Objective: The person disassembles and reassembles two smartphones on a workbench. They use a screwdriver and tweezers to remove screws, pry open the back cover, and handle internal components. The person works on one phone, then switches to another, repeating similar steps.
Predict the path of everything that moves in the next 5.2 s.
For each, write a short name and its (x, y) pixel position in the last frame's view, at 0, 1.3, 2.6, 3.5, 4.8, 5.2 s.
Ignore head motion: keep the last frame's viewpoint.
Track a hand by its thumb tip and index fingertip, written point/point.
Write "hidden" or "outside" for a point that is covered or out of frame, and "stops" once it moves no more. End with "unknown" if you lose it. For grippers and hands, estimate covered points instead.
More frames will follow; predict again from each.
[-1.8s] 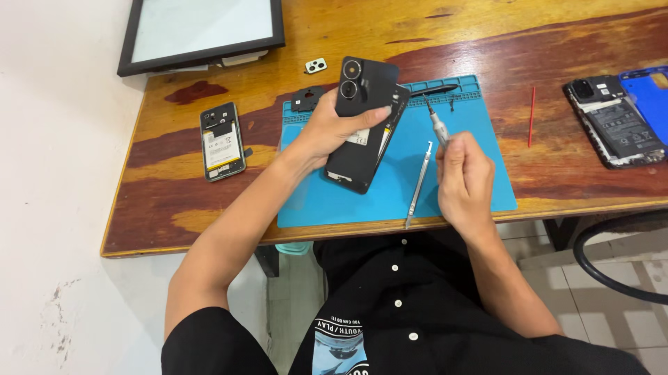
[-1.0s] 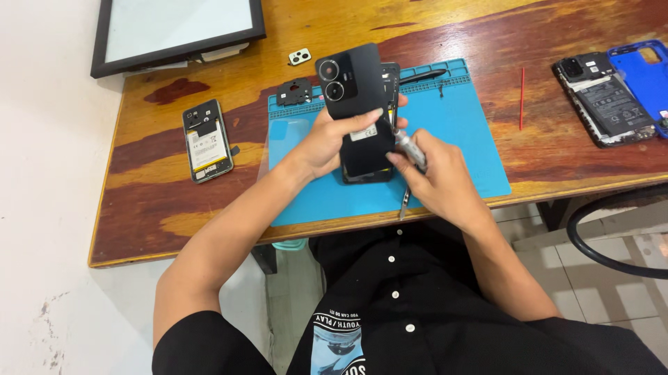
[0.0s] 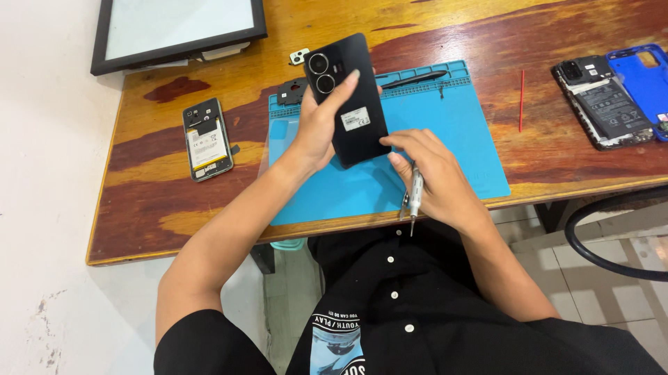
black smartphone with back cover: (348, 101) (370, 104) (399, 116) (575, 96) (650, 85) (650, 85)
silver precision screwdriver: (415, 195) (422, 202) (461, 175) (608, 110) (625, 126) outside
left hand: (355, 78)/(365, 71) (364, 79)/(381, 70) (388, 145)/(392, 133) (453, 144)/(460, 135) (387, 75)/(383, 61) (416, 90)/(412, 79)
right hand: (386, 158)/(383, 139) (397, 168)/(382, 142) (444, 132)/(435, 133) (600, 88)/(598, 100) (631, 87)/(625, 86) outside

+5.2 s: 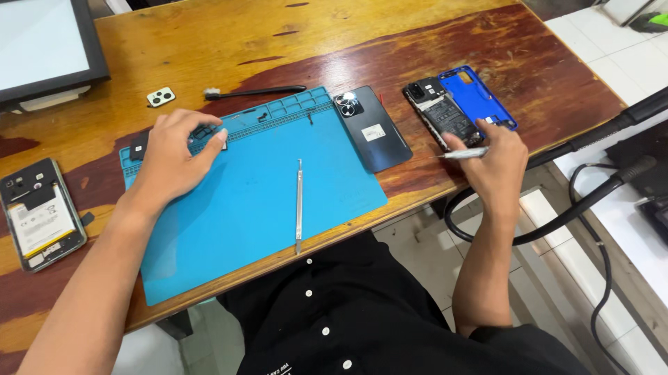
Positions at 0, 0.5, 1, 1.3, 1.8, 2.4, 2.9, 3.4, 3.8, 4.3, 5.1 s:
pale green phone frame with battery: (41, 214) (41, 214) (62, 202) (65, 194) (62, 154) (193, 158) (214, 140) (209, 132) (185, 129) (187, 130) (190, 133)
silver precision screwdriver: (467, 154) (465, 154) (378, 256) (372, 244) (351, 182) (278, 172) (287, 174) (281, 188) stops
left hand: (222, 138)/(218, 126) (184, 119)/(171, 105) (90, 167)/(31, 178) (88, 167)/(37, 173) (62, 86)/(71, 97) (124, 116)/(165, 100) (159, 104)/(209, 97) (154, 91)/(201, 112) (107, 95)/(176, 105) (117, 96)/(177, 103) (130, 99)/(184, 104)
right hand: (444, 135)/(480, 117) (446, 142)/(485, 123) (339, 226)/(345, 215) (330, 218)/(336, 209) (342, 197)/(343, 189) (285, 182)/(283, 171) (290, 181)/(286, 169) (287, 195)/(281, 182) stops

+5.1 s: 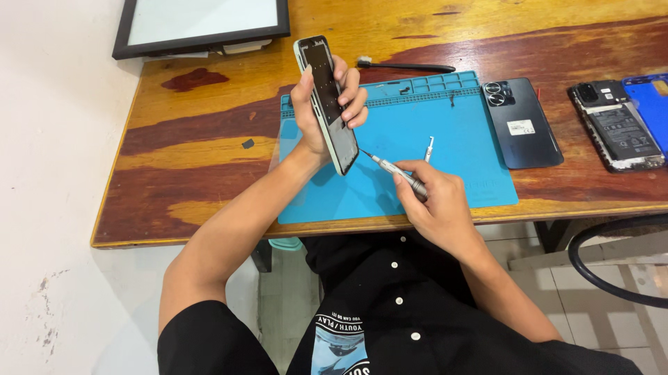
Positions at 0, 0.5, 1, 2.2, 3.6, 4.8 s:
pale green phone frame with battery: (328, 105) (330, 107) (333, 108) (354, 118) (320, 101) (354, 121)
left hand: (303, 70)/(337, 80) (308, 71)/(339, 82) (311, 73)/(342, 84) (349, 83)/(379, 85) (283, 67)/(331, 68) (329, 84)/(379, 79)

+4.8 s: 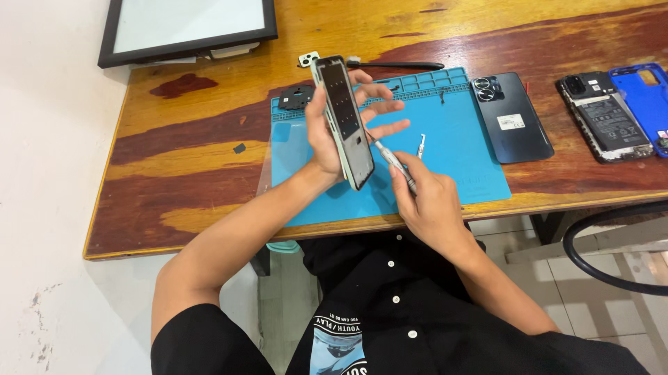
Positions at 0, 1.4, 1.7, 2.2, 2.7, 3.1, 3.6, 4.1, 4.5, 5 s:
pale green phone frame with battery: (343, 122) (352, 126) (348, 126) (369, 142) (379, 148) (400, 160) (386, 166) (383, 162) (385, 169) (384, 171)
silver precision screwdriver: (394, 161) (388, 163) (388, 162) (401, 151) (403, 155) (408, 162) (414, 173) (406, 187) (411, 189) (413, 176)
left hand: (317, 86)/(367, 79) (350, 117)/(383, 85) (337, 107)/(379, 80) (367, 121)/(407, 100) (389, 145)/(393, 124) (412, 201)/(414, 127) (394, 200)/(411, 131) (384, 194)/(417, 124) (381, 201)/(420, 140) (378, 201)/(421, 142)
right hand: (392, 171)/(393, 159) (392, 170)/(389, 160) (393, 170)/(392, 159) (403, 165)/(401, 148) (401, 166)/(401, 150) (416, 166)/(417, 148) (412, 185)/(409, 162) (402, 193)/(402, 173) (405, 196)/(402, 174) (412, 184)/(410, 166)

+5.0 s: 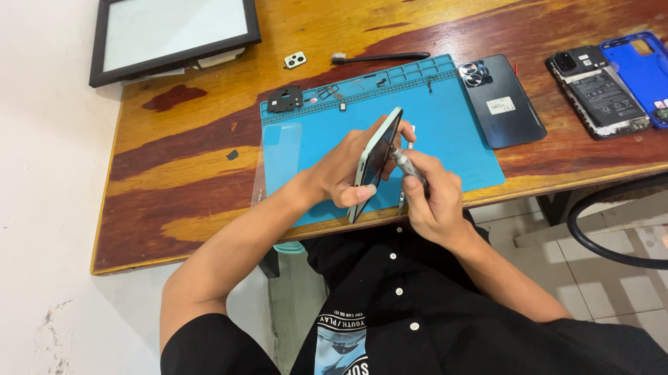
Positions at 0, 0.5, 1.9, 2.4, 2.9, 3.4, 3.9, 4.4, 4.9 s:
pale green phone frame with battery: (376, 162) (375, 162) (362, 136) (322, 113) (312, 108) (309, 106) (312, 108) (316, 113) (327, 118)
silver precision screwdriver: (406, 166) (417, 149) (401, 154) (393, 164) stops
left hand: (371, 193)/(411, 131) (374, 188)/(410, 125) (365, 138)/(384, 106) (320, 111)/(332, 75) (305, 104)/(320, 69) (302, 104)/(316, 67) (310, 107)/(321, 67) (315, 113)/(327, 73) (329, 117)/(342, 78)
right hand: (406, 174)/(403, 156) (419, 160)/(414, 142) (397, 157)/(393, 140) (389, 167)/(388, 143) (386, 167)/(386, 143) (387, 167)/(386, 143) (387, 167)/(387, 144) (387, 169)/(387, 146) (387, 169)/(378, 141)

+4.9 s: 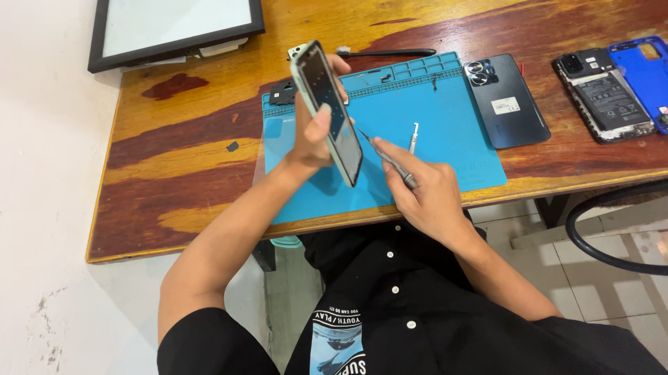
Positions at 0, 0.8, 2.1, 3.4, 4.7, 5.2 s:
pale green phone frame with battery: (328, 112) (313, 104) (341, 123) (378, 156) (342, 137) (332, 91)
silver precision screwdriver: (391, 161) (385, 169) (387, 160) (437, 117) (422, 121) (422, 121)
flat metal pry tool: (412, 144) (412, 144) (412, 144) (412, 144) (412, 144) (414, 118)
left hand: (329, 111)/(344, 72) (313, 108)/(323, 78) (329, 111)/(350, 93) (352, 103)/(385, 107) (360, 129)/(369, 118) (319, 61)/(362, 64)
right hand: (386, 166)/(379, 137) (383, 170)/(374, 145) (388, 164)/(381, 137) (411, 143)/(437, 144) (402, 200)/(403, 178) (429, 144)/(427, 124)

